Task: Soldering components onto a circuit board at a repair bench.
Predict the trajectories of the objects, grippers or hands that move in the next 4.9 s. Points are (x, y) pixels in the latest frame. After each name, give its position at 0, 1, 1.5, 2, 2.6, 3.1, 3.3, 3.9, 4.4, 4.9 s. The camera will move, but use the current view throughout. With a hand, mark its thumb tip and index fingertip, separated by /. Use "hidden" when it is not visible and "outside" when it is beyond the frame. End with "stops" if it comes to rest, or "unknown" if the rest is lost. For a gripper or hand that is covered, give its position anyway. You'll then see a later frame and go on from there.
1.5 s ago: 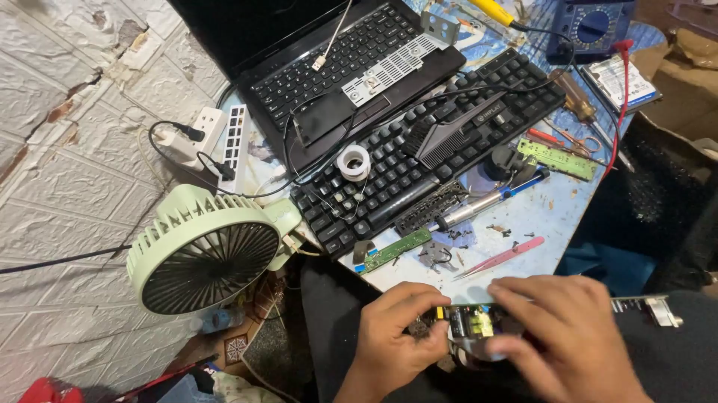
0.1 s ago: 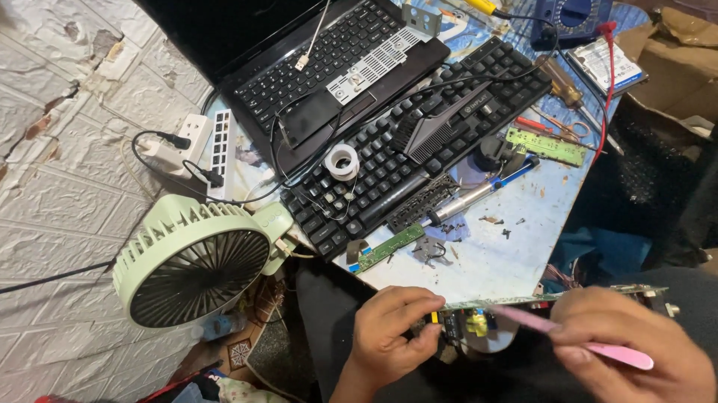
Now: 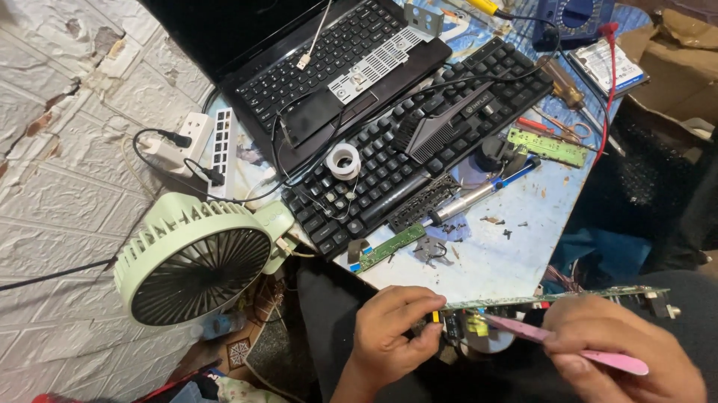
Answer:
long green circuit board: (536, 305) (518, 310) (521, 313) (520, 304) (528, 300) stops
pink tweezers: (561, 341) (505, 313) (506, 310) (504, 302) (518, 316) (506, 317) (507, 314) (502, 308) stops
left hand: (439, 319)/(441, 301) (432, 318)/(433, 299) (431, 319)/(434, 298) (438, 321)/(438, 302) (439, 319)/(440, 295) (437, 319)/(439, 300) (436, 318)/(437, 297) (435, 315)/(432, 288) (437, 317)/(424, 279) (437, 316)/(423, 276)
right hand: (560, 353)/(546, 339) (473, 310)/(479, 308) (476, 309)/(476, 310) (480, 300)/(480, 302) (481, 305)/(493, 317) (476, 313)/(478, 314) (478, 310)/(476, 307) (479, 311)/(486, 306) (475, 327)/(480, 322) (480, 324)/(481, 315)

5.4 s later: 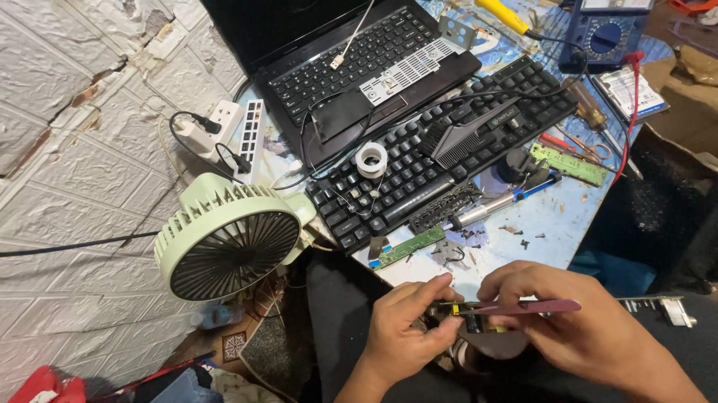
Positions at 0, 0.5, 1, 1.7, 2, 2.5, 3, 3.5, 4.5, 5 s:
long green circuit board: (555, 309) (554, 308) (553, 307) (554, 307) (554, 306) (555, 307) (554, 304) (554, 299) (551, 280) (546, 281)
pink tweezers: (521, 308) (506, 299) (499, 297) (503, 295) (497, 297) (490, 295) (483, 294) (497, 281) (516, 349) (511, 348)
left hand: (457, 315)/(450, 276) (453, 313)/(448, 274) (452, 312)/(444, 271) (450, 312)/(443, 271) (451, 311)/(442, 270) (450, 310)/(441, 270) (447, 309)/(438, 268) (454, 310)/(446, 269) (449, 275)/(460, 267) (454, 275)/(457, 275)
right hand: (501, 311)/(506, 320) (489, 314)/(496, 310) (485, 309)/(496, 307) (490, 309)/(495, 301) (486, 308)/(492, 307) (480, 304)/(483, 302) (476, 301)/(473, 299) (488, 295)/(483, 276) (484, 321)/(488, 329) (481, 320)/(487, 331)

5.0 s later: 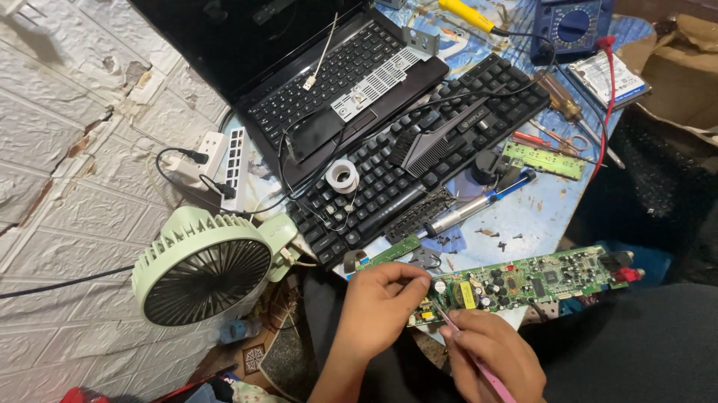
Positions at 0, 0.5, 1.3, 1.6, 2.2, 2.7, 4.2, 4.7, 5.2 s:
long green circuit board: (518, 283) (519, 283) (518, 285) (518, 286) (520, 286) (521, 287) (511, 320) (505, 320) (501, 323)
pink tweezers: (471, 355) (473, 362) (470, 364) (470, 365) (471, 366) (472, 367) (533, 324) (530, 337) (525, 356)
left hand: (427, 282)/(432, 281) (426, 283)/(434, 284) (426, 283)/(433, 283) (424, 287)/(433, 282) (420, 285)/(434, 283) (425, 293)/(437, 283) (429, 326)/(427, 309) (419, 328)/(418, 310) (418, 347)/(416, 337)
right hand: (442, 328)/(448, 339) (446, 340)/(453, 340) (442, 340)/(449, 338) (439, 341)/(448, 338) (443, 341)/(452, 339) (442, 345)/(449, 339) (495, 331)/(497, 301) (501, 331)/(495, 313) (492, 345)/(486, 329)

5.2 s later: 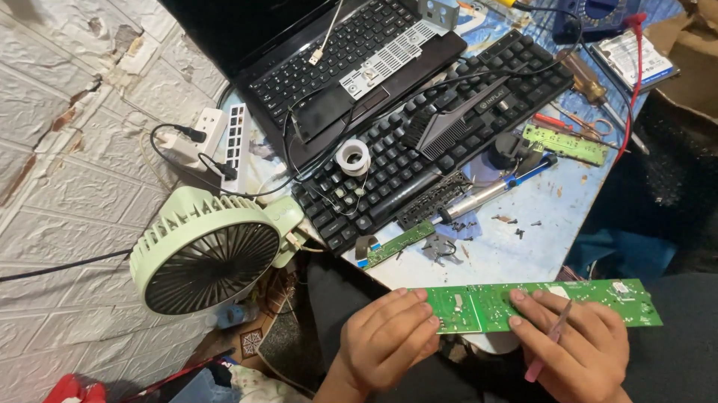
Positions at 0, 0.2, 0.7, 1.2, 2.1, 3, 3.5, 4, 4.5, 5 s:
long green circuit board: (527, 307) (524, 305) (526, 296) (529, 295) (532, 296) (536, 291) (538, 282) (531, 276) (532, 275) (549, 267)
pink tweezers: (550, 340) (547, 345) (556, 337) (557, 335) (556, 334) (558, 326) (553, 313) (534, 285) (534, 287) (560, 307)
left hand: (440, 331)/(438, 321) (444, 346)/(441, 332) (450, 332)/(446, 324) (451, 327)/(449, 322) (453, 334)/(450, 315) (448, 320)/(446, 306) (451, 305)/(445, 289) (437, 280)/(431, 266) (438, 281)/(430, 267) (448, 300)/(444, 286)
right hand: (515, 329)/(508, 313) (516, 336)/(509, 315) (526, 329)/(521, 309) (529, 327)/(522, 308) (531, 328)/(522, 305) (526, 321)/(520, 298) (523, 305)/(519, 278) (504, 278)/(505, 268) (506, 277)/(504, 268) (528, 314)/(521, 279)

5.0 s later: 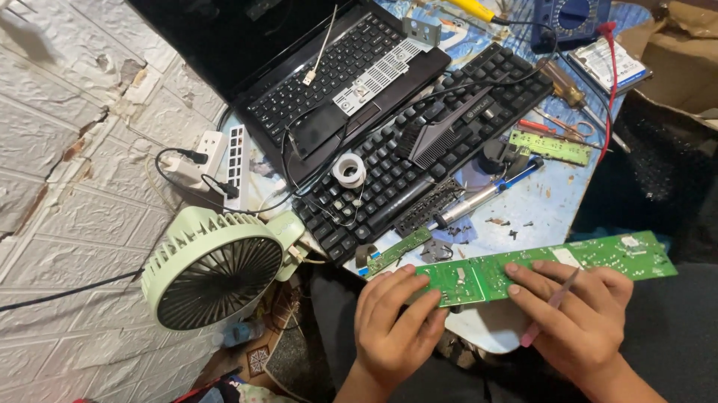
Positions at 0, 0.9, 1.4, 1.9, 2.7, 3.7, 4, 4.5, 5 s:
long green circuit board: (536, 270) (513, 266) stops
pink tweezers: (550, 308) (563, 331) (513, 359) (508, 358) (502, 359) (497, 347) (497, 349) (644, 292) (509, 222)
left hand: (442, 307)/(438, 294) (429, 318)/(411, 288) (430, 311)/(418, 277) (437, 309)/(420, 273) (433, 309)/(421, 278) (432, 304)/(419, 274) (432, 305)/(420, 274) (426, 304)/(403, 267) (411, 300)/(400, 275)
right hand: (520, 316)/(511, 282) (545, 346)/(536, 286) (490, 352)/(485, 336) (494, 355)/(485, 339) (492, 355)/(479, 343) (485, 346)/(477, 333) (483, 348)/(474, 337) (606, 283)/(602, 266) (527, 218)/(516, 202)

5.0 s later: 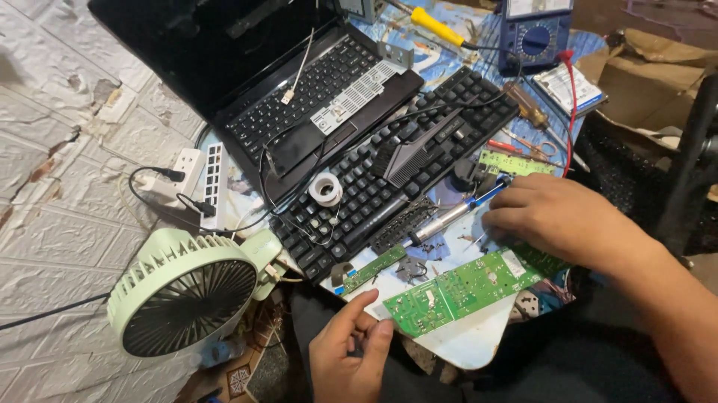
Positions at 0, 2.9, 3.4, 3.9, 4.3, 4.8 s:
pink tweezers: (480, 240) (493, 219) stops
yellow-handled soldering iron: (434, 26) outside (609, 23) (601, 77) (567, 243) (555, 290)
white solder wire spool: (325, 189) (325, 189) (325, 189) (325, 189) (325, 189) (348, 210)
left hand: (385, 319)/(376, 293) (395, 329)/(400, 320) (356, 307)/(357, 297) (295, 206)/(269, 166) (284, 190)/(290, 181) (282, 183)/(304, 161)
right hand: (497, 235)/(486, 220) outside unknown

